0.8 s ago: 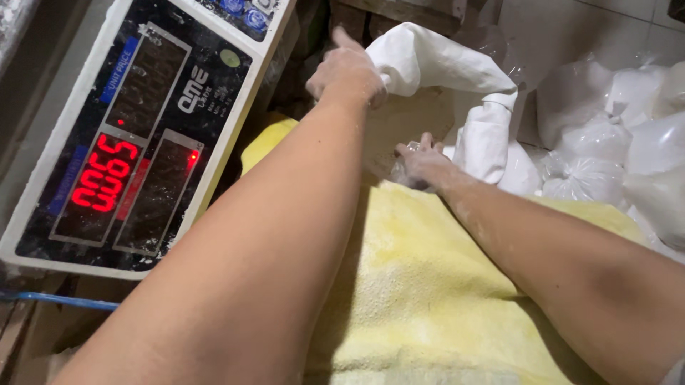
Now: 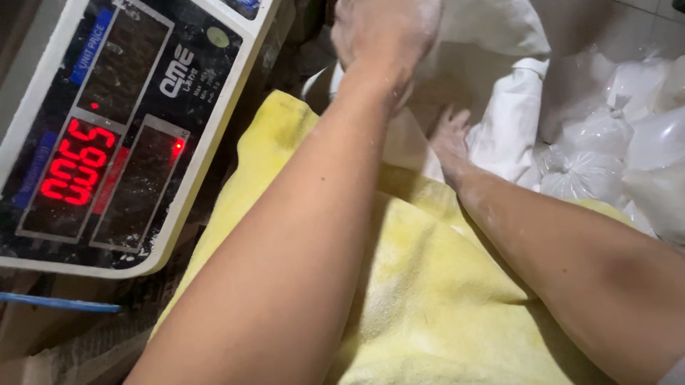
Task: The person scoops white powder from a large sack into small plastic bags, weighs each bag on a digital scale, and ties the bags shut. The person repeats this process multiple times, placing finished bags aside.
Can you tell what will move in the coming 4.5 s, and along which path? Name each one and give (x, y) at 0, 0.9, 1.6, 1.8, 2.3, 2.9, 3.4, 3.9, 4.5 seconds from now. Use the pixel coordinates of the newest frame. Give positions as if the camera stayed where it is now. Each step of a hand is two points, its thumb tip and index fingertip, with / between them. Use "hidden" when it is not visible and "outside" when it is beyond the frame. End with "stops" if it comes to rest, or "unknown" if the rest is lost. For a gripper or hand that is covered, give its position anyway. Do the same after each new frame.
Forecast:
large white powder sack: (466, 96) (442, 97) (422, 99) (416, 100) (423, 92) (433, 89) (444, 104) (444, 265) (444, 265)
clear plastic scoop cup: hidden hidden hidden hidden hidden (407, 129) (428, 124) (460, 100) outside
left hand: outside (405, 65)/(407, 56) (398, 70)/(405, 64) (394, 63)/(402, 62) (388, 68)/(388, 54) (356, 83)/(319, 40) (388, 122)/(346, 78) (418, 179)/(368, 109) unknown
right hand: (411, 137)/(459, 102) (489, 91)/(502, 81) (448, 132)/(452, 130) (432, 141)/(432, 140) (389, 135)/(382, 138) (414, 130)/(398, 110) (461, 122)/(461, 108) (526, 110)/(518, 93) outside

